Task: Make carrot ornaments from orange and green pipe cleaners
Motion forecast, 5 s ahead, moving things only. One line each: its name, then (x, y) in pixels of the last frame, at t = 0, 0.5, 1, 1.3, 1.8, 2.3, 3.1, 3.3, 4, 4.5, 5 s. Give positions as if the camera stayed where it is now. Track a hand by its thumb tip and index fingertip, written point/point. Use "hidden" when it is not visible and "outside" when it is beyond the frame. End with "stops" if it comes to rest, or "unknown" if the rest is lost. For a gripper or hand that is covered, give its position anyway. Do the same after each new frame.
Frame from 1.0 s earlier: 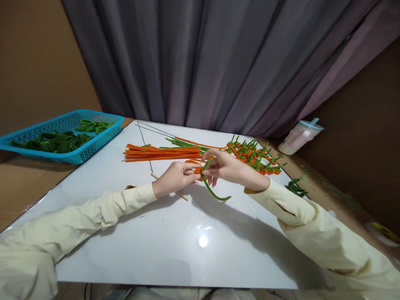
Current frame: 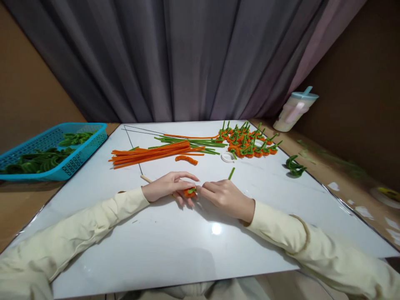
orange pipe-cleaner ornament with green stem: (191, 193) (190, 183) (187, 180) (187, 181) (184, 173) (170, 156) (187, 177) (188, 180) (187, 178) (187, 180) (188, 183)
thin wooden stick: (147, 179) (147, 179) (147, 179) (147, 179) (147, 179) (170, 179) (213, 178) (193, 190) (208, 182) (213, 197) (210, 199)
left hand: (195, 184)/(199, 183) (192, 180)/(194, 180) (189, 175)/(192, 179) (189, 174)/(192, 179) (183, 169)/(188, 170) (166, 152)/(172, 150) (193, 180)/(189, 176) (193, 185)/(191, 179) (193, 181)/(191, 176) (193, 183)/(189, 180) (195, 186)/(190, 183)
right hand: (202, 192)/(199, 192) (209, 180)/(208, 182) (203, 179)/(211, 179) (203, 179)/(211, 179) (205, 173)/(210, 160) (148, 189)/(147, 182) (203, 191)/(206, 186) (192, 192)/(198, 193) (198, 179)/(194, 177) (193, 182)/(184, 187) (193, 186)/(183, 191)

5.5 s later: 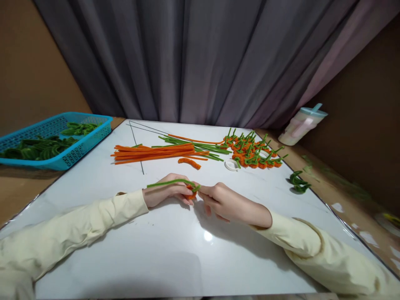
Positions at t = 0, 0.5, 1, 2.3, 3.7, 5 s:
orange pipe-cleaner ornament with green stem: (193, 192) (192, 190) (193, 182) (194, 180) (195, 189) (198, 191)
thin wooden stick: (206, 200) hidden hidden hidden (220, 183) (220, 183)
left hand: (193, 192)/(196, 190) (195, 184)/(197, 189) (195, 183)/(200, 182) (193, 184)/(197, 176) (193, 186)/(199, 187) (195, 196)/(190, 201)
right hand: (204, 197)/(198, 206) (205, 193)/(199, 201) (203, 188)/(200, 198) (204, 186)/(198, 188) (205, 190)/(197, 186) (201, 191)/(203, 196)

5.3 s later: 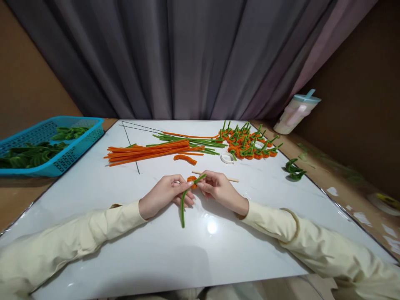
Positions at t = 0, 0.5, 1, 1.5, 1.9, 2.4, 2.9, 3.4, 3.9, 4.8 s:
orange pipe-cleaner ornament with green stem: (193, 182) (191, 181) (194, 185) (193, 185) (195, 185) (194, 184) (194, 188) (193, 192) (194, 192) (193, 182)
left hand: (195, 182)/(189, 190) (193, 183)/(195, 178) (189, 186)/(197, 181) (192, 186)/(196, 181) (191, 185)/(197, 181) (193, 183)/(196, 178) (198, 187)/(196, 185) (196, 188)/(196, 191) (197, 185)/(194, 191) (190, 182)/(193, 183)
right hand: (196, 184)/(201, 188) (194, 182)/(198, 184) (199, 181)/(197, 185) (197, 184)/(195, 184) (198, 182)/(197, 185) (198, 181)/(199, 182) (204, 186)/(200, 190) (196, 190)/(202, 193) (206, 192)/(202, 199) (197, 178)/(204, 192)

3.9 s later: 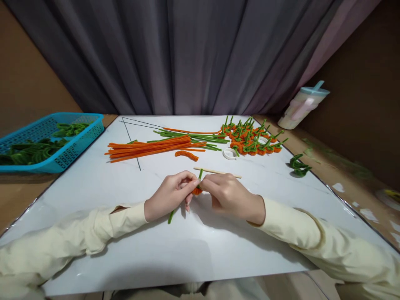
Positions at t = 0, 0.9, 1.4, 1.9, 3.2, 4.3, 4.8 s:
orange pipe-cleaner ornament with green stem: (197, 189) (196, 179) (197, 182) (198, 174) (195, 185) stops
left hand: (200, 181)/(197, 188) (193, 179)/(196, 180) (198, 179)/(195, 177) (199, 179)/(193, 187) (200, 186)/(195, 183) (197, 185)/(201, 176) (193, 185)/(200, 178)
right hand: (209, 189)/(205, 195) (200, 175)/(207, 188) (201, 179)/(207, 190) (202, 172)/(205, 181) (199, 180)/(204, 187) (200, 174)/(208, 174) (199, 183)/(200, 190)

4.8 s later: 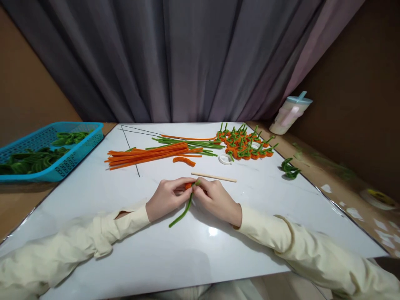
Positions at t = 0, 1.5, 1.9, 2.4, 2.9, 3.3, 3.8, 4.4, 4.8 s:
orange pipe-cleaner ornament with green stem: (191, 187) (184, 175) (180, 168) (180, 169) (180, 171) (182, 172) (182, 174) (183, 177) (185, 175)
thin wooden stick: (214, 178) hidden (213, 167) (211, 191) (205, 191) (209, 191) (198, 183) (202, 183) (204, 183)
left hand: (190, 190)/(197, 183) (186, 173)/(184, 168) (183, 168)/(176, 164) (183, 170)/(176, 166) (183, 173)/(180, 169) (185, 174)/(180, 171) (185, 174)/(178, 166) (181, 164)/(188, 171) (183, 174)/(191, 168)
right hand: (196, 187)/(197, 195) (207, 180)/(204, 177) (216, 173)/(214, 172) (196, 178)/(190, 175) (187, 175)/(184, 173) (188, 177)/(180, 177) (193, 178)/(182, 182) (200, 181)/(182, 184) (196, 178)/(185, 183)

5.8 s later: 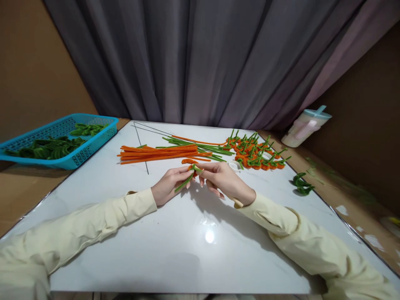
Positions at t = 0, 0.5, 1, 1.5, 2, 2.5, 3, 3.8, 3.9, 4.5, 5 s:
orange pipe-cleaner ornament with green stem: (194, 171) (193, 173) (193, 170) (193, 179) (199, 198) (203, 197) (203, 197) (203, 191) (203, 191) (202, 193) (203, 186)
thin wooden stick: (217, 187) (208, 179) (209, 178) (223, 182) (225, 188) stops
left hand: (196, 172)/(200, 171) (193, 168)/(196, 177) (195, 172)/(197, 175) (190, 179)/(196, 180) (198, 197)/(206, 195) (206, 198)/(209, 192) (207, 197)/(202, 193) (206, 192)/(200, 188) (205, 195)/(200, 189) (202, 186)/(196, 197) (205, 188)/(198, 189)
right hand: (197, 172)/(192, 176) (202, 176)/(195, 182) (201, 176)/(191, 169) (211, 182)/(205, 177) (211, 202)/(203, 197) (209, 203)/(207, 199) (209, 202)/(208, 202) (214, 188)/(213, 195) (211, 188)/(213, 198) (206, 188)/(210, 198) (207, 182)/(210, 191)

